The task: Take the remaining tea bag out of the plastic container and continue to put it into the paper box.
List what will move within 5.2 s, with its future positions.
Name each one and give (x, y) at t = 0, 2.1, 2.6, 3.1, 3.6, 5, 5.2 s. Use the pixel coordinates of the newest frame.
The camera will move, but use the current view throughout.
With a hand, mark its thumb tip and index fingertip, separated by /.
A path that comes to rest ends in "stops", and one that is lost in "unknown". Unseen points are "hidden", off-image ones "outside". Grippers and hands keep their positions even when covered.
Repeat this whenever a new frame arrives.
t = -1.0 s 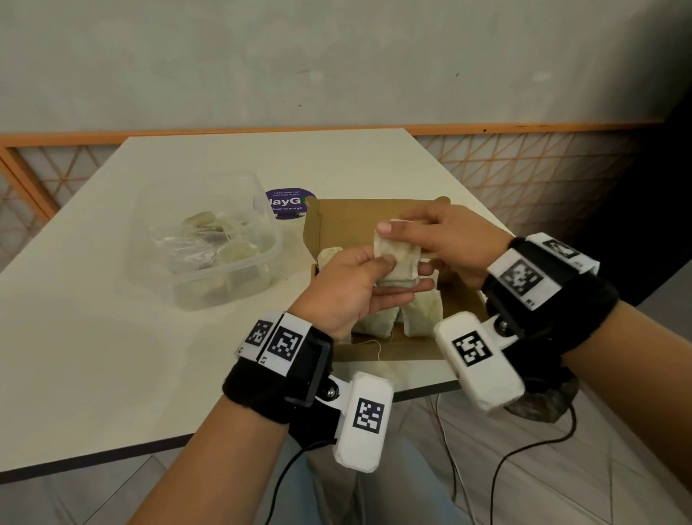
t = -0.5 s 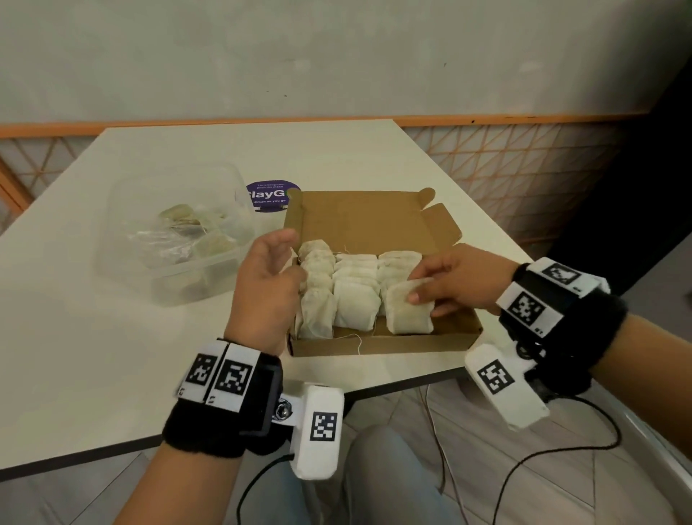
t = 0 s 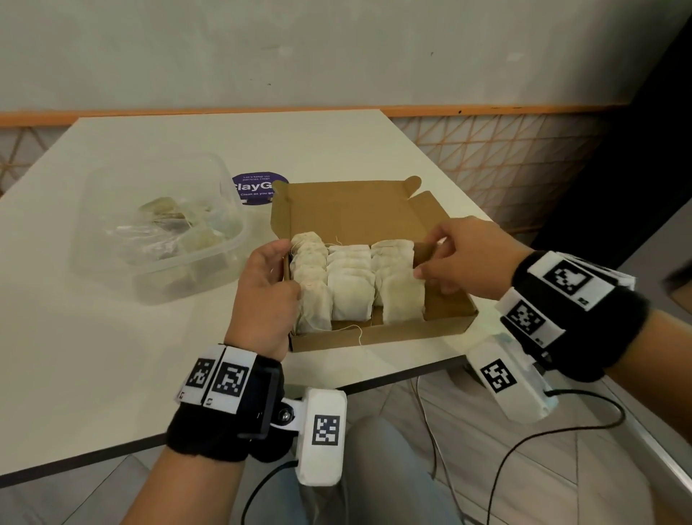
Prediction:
bunch of tea bags: (176, 224) (161, 196) (141, 186) (173, 169) (199, 185) (104, 187) (108, 186)
left hand: (293, 295)/(293, 243) (147, 201)/(135, 208) (137, 170)/(137, 172) unknown
right hand: (409, 268)/(422, 251) (180, 179)/(158, 182) (162, 211)/(165, 179) (183, 163)/(180, 158) (185, 162)/(196, 164) (207, 242)/(190, 218) (217, 238)/(185, 215)

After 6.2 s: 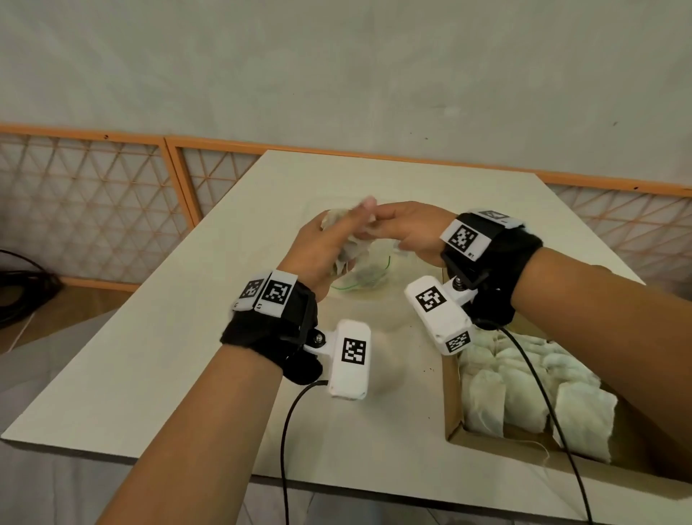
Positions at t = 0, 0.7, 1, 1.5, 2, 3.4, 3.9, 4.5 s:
bunch of tea bags: (348, 240) (311, 225) (314, 227) (412, 263) (542, 374) (517, 373) stops
left hand: (371, 201)/(370, 221) (320, 205)/(325, 210) (316, 204)/(322, 209) (429, 199)/(445, 233) (565, 323)/(580, 360) (553, 330)/(560, 343) (543, 331)/(540, 332) (567, 356)/(557, 346)
right hand: (356, 233)/(345, 230) (372, 214)/(364, 222) (351, 248)/(344, 251) (431, 237)/(417, 223) (618, 368)/(610, 320) (581, 354)/(572, 350) (607, 345)/(620, 354) (581, 343)/(589, 334)

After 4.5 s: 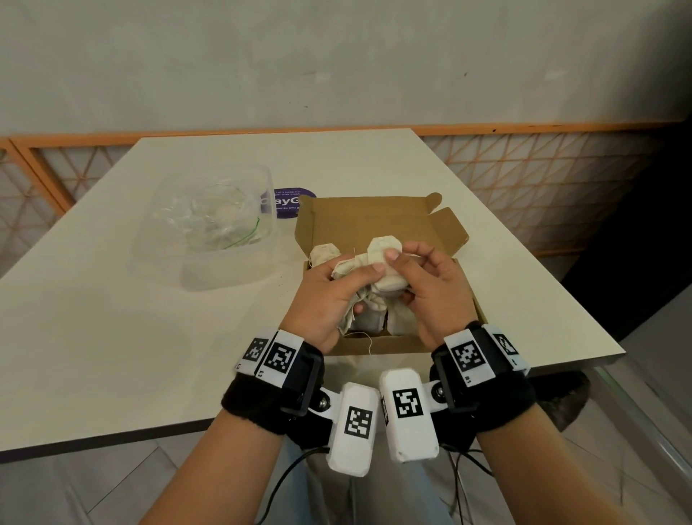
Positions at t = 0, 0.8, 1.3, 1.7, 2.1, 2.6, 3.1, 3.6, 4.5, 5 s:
bunch of tea bags: (353, 286) (355, 274) (351, 271) (349, 270) (350, 270) (350, 274) (351, 277) (344, 276) (337, 271) (336, 272)
white tea bag: (387, 263) (426, 265) (445, 269) (441, 262) (432, 277) stops
white tea bag: hidden hidden hidden hidden hidden hidden (377, 226) (392, 297) (384, 257) (368, 276)
left hand: (380, 264)/(379, 260) (371, 259)/(369, 257) (368, 256)/(366, 254) (363, 252)/(362, 249) (364, 254)/(363, 250) (350, 240)/(365, 252) (366, 261)/(375, 254) (349, 253)/(353, 247) (332, 245)/(350, 245) (333, 245)/(351, 248)
right hand: (388, 252)/(396, 243) (424, 248)/(429, 247) (437, 260)/(439, 253) (438, 253)/(442, 248) (443, 251)/(449, 239) (430, 256)/(416, 255) (379, 218)/(378, 225) (377, 282)/(373, 281) (384, 250)/(378, 243) (367, 275)/(355, 248)

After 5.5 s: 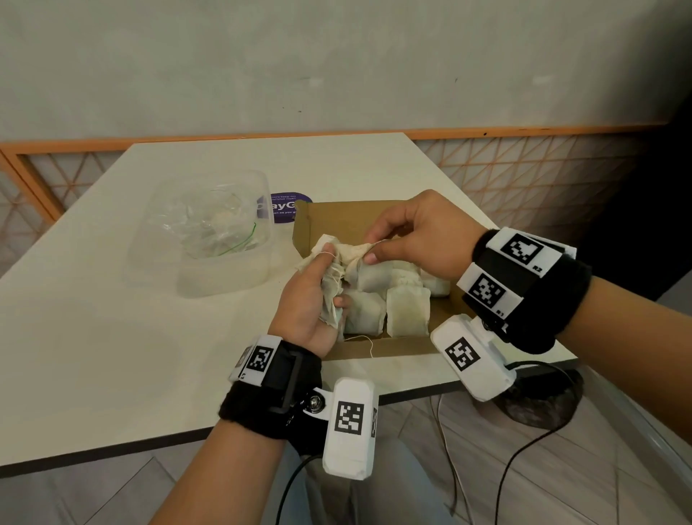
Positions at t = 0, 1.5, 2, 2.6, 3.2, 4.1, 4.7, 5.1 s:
bunch of tea bags: (334, 275) (353, 293) (346, 289) (353, 288) (358, 294) stops
white tea bag: (369, 267) (398, 280) (386, 306) (392, 261) (392, 295) (397, 275) (399, 280) (409, 260)
left hand: (335, 249)/(344, 250) (380, 277)/(381, 271) (359, 255)/(372, 265) (371, 257)/(375, 267) (379, 269)/(379, 277) (386, 268)/(385, 268) (389, 271)/(389, 275) (391, 277)/(391, 276)
right hand: (363, 256)/(365, 243) (382, 271)/(378, 264) (366, 288)/(359, 280) (382, 240)/(382, 227) (385, 275)/(384, 267) (399, 254)/(399, 245) (385, 262)/(382, 256) (403, 234)/(401, 237)

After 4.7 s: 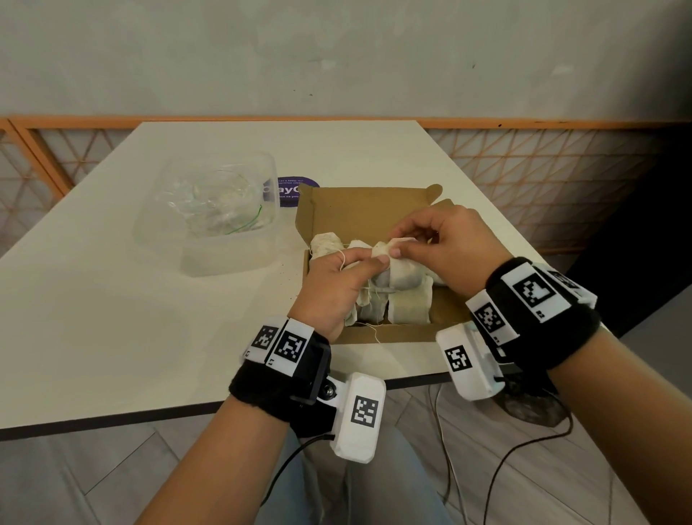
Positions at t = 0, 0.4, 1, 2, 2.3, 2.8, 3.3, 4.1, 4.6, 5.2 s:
bunch of tea bags: (360, 281) (363, 281) (361, 281) (352, 278) (357, 282) (353, 278) (360, 280) (349, 272) (351, 276) (358, 283)
white tea bag: (403, 266) (414, 247) (406, 244) (406, 274) (397, 266) (399, 260) (391, 256) (394, 259) (411, 236) (387, 252)
white tea bag: hidden hidden hidden hidden hidden hidden hidden (364, 227) (375, 239) hidden
left hand: (394, 257)/(393, 261) (395, 264)/(395, 262) (386, 251)/(389, 256) (370, 240)/(375, 243) (375, 245)/(380, 253) (370, 242)/(373, 252) (386, 256)/(386, 257) (365, 236)/(372, 239) (370, 239)/(376, 241) (381, 249)/(386, 252)
right hand: (389, 248)/(387, 241) (409, 220)/(407, 223) (408, 222)/(409, 221) (398, 246)/(387, 241) (382, 249)/(367, 218) (387, 245)/(375, 210) (385, 233)/(382, 210) (394, 247)/(395, 250) (407, 222)/(416, 224) (382, 227)/(381, 242)

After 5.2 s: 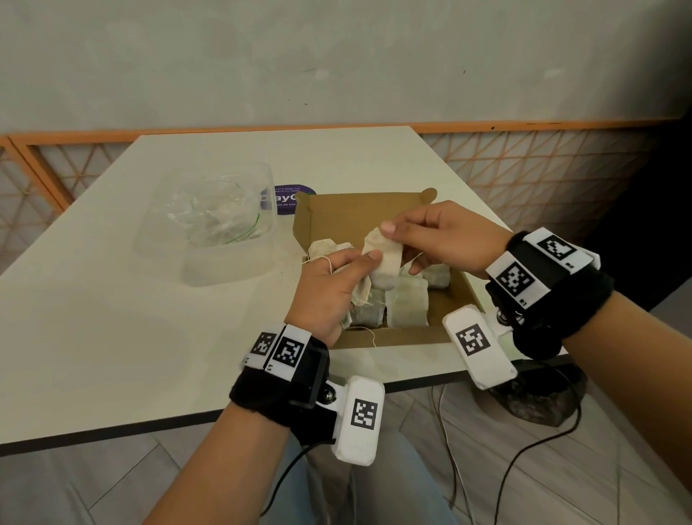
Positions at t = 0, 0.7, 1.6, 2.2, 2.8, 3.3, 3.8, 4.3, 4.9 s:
bunch of tea bags: (356, 288) (353, 282) (354, 283) (355, 282) (352, 280) (340, 276) (334, 274) (331, 262) (329, 255)
white tea bag: (384, 257) (444, 291) (438, 283) (438, 284) (444, 290) hidden hidden hidden hidden
left hand: (378, 254)/(383, 257) (366, 244)/(367, 246) (367, 245)/(368, 252) (367, 244)/(370, 252) (353, 236)/(366, 253) (337, 239)/(358, 241) (324, 234)/(354, 243) (338, 255)/(345, 242) (349, 234)/(368, 226)
right hand: (377, 232)/(377, 247) (437, 279)/(436, 268) (438, 286)/(421, 297) (440, 276)/(408, 265) (442, 268)/(426, 277) (344, 264)/(348, 264) (335, 278)/(356, 265) (366, 288)/(360, 252) (348, 270)/(337, 235)

